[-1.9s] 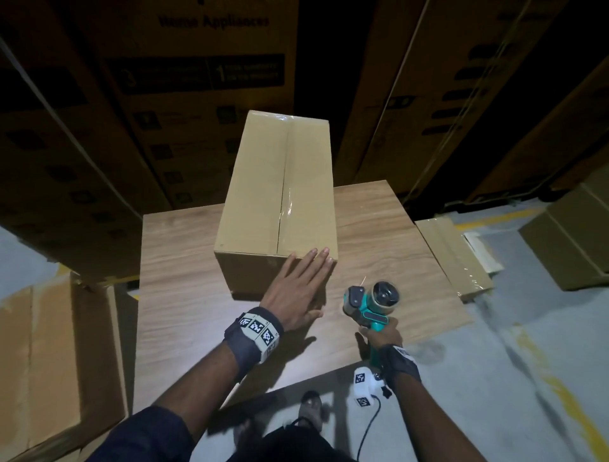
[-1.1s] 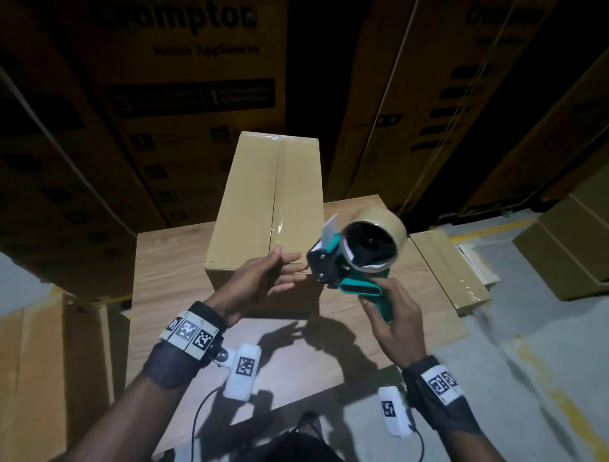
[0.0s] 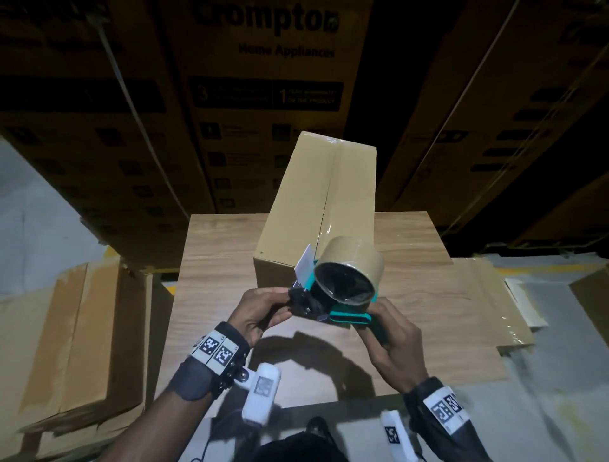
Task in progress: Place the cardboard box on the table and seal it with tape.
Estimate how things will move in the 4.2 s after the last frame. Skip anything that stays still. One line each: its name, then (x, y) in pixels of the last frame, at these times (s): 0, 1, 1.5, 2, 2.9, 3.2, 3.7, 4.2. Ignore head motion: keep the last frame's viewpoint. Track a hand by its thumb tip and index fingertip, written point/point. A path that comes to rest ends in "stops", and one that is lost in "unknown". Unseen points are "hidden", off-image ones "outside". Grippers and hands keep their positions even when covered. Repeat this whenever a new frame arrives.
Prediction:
teal tape dispenser: (340, 286) (354, 257) (346, 259) (346, 259) (346, 258) (344, 259) (345, 258) (399, 266)
left hand: (289, 298)/(292, 296) (239, 248)/(234, 249) (242, 248)/(237, 251) (248, 255)/(245, 258) (275, 287)/(252, 251) (266, 277)/(259, 242) (287, 295)/(306, 273) (290, 291)/(312, 263)
right hand: (359, 327)/(359, 311) (379, 286)/(373, 270) (374, 288)/(367, 272) (375, 288)/(367, 272) (374, 288)/(365, 270) (373, 289)/(365, 270) (373, 289)/(367, 271) (424, 297)/(419, 281)

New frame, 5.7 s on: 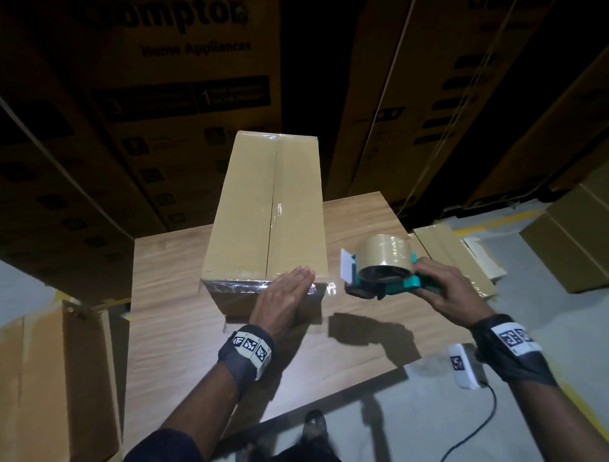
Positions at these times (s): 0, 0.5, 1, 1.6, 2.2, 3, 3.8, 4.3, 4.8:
teal tape dispenser: (383, 270) (393, 281) (372, 280) (390, 305) (377, 306) (323, 358) stops
left hand: (276, 316)/(306, 280) (283, 320)/(307, 279) (289, 312)/(309, 278) (288, 310)/(310, 276) (282, 282)/(264, 251) (209, 309)/(214, 295) (207, 324)/(214, 293) (221, 319)/(216, 302) (215, 314)/(219, 298)
right hand: (410, 294)/(401, 278) (409, 312)/(397, 292) (386, 315)/(369, 296) (385, 355)/(382, 332) (376, 301)/(395, 296) (344, 294)/(338, 292) (336, 315)/(325, 279) (323, 314)/(326, 282) (326, 303)/(326, 278)

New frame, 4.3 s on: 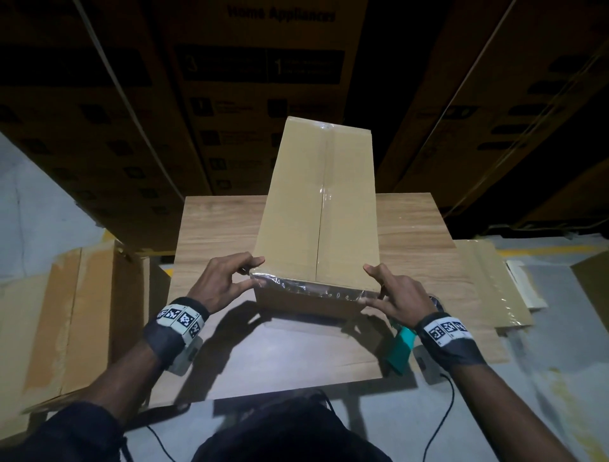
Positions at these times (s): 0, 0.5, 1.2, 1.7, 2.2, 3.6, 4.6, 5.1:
tan cardboard box: (320, 214) (320, 214) (320, 214) (320, 214) (320, 214) (322, 214) (315, 256) (313, 254)
left hand: (265, 285)/(262, 268) (260, 279)/(265, 265) (278, 294)/(278, 280) (313, 285)/(312, 280) (312, 283)/(314, 278) (276, 253)/(259, 240) (263, 228)/(243, 221) (269, 199)/(273, 212)
right hand: (362, 302)/(369, 272) (368, 291)/(370, 268) (358, 308)/(372, 291) (319, 280)/(321, 274) (316, 282)/(325, 275) (376, 260)/(387, 246) (388, 245)/(393, 243) (346, 215)/(355, 232)

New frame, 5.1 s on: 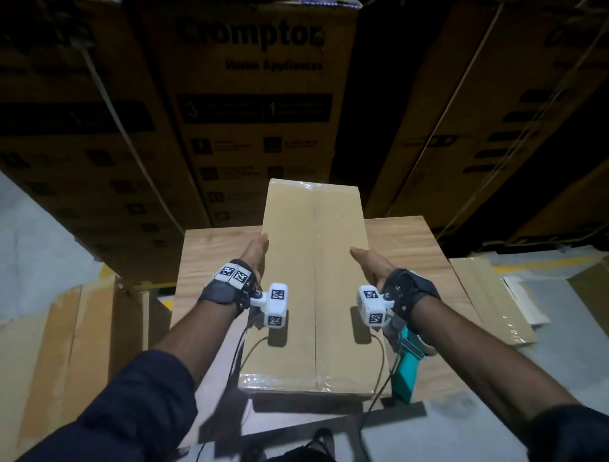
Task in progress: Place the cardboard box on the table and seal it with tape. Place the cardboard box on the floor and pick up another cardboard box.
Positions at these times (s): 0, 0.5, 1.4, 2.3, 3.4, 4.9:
tan cardboard box: (313, 284) (313, 249) (549, 282) outside (572, 290) (510, 290)
left hand: (268, 234)/(272, 245) (269, 200)/(271, 216) (524, 234)/(522, 249) outside (593, 266)/(564, 253) (534, 276)/(509, 265)
right hand: (342, 245)/(352, 260) (370, 210)/(358, 231) outside outside outside (548, 269)/(547, 258)

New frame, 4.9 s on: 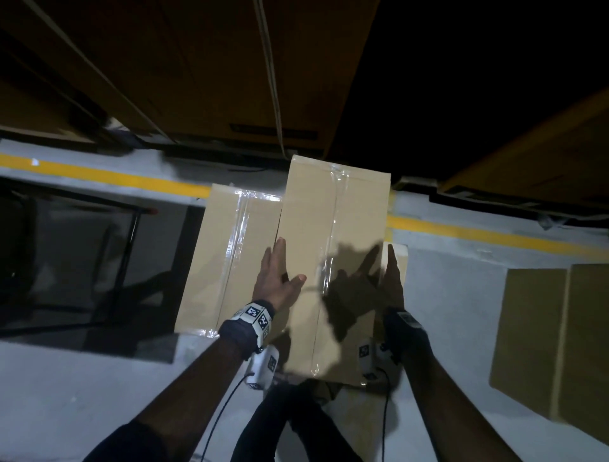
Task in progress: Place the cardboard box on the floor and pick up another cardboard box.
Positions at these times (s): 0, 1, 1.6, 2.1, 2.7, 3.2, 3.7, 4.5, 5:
tan cardboard box: (330, 270) (315, 261) stops
left hand: (303, 278)/(281, 240) outside unknown
right hand: (359, 270)/(390, 247) outside/(56, 413) unknown

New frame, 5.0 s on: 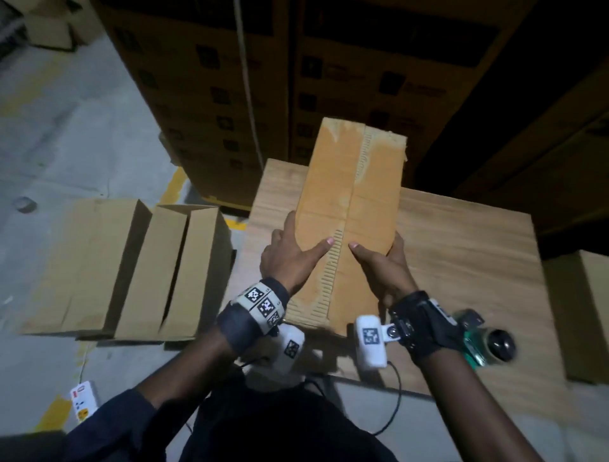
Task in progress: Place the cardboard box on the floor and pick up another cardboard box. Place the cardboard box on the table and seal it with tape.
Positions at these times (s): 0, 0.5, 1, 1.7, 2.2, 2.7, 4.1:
teal tape dispenser: (483, 343) (483, 343) (483, 343) (483, 343) (483, 343) (478, 349) (458, 272)
worn orange-brown cardboard box: (347, 224) (373, 262) (366, 255) (370, 260) (373, 266) (378, 270) (408, 303)
left hand: (334, 240)/(302, 212) (371, 277)/(340, 252) (358, 270)/(326, 242) (339, 283)/(339, 247) (352, 327)/(364, 282) (363, 348)/(403, 293) (390, 231)/(399, 255)
right hand: (349, 247)/(384, 229) (378, 279)/(406, 266) (378, 273)/(406, 250) (386, 363)/(400, 301) (448, 358)/(480, 330) (455, 366)/(487, 376) (450, 341)/(476, 303)

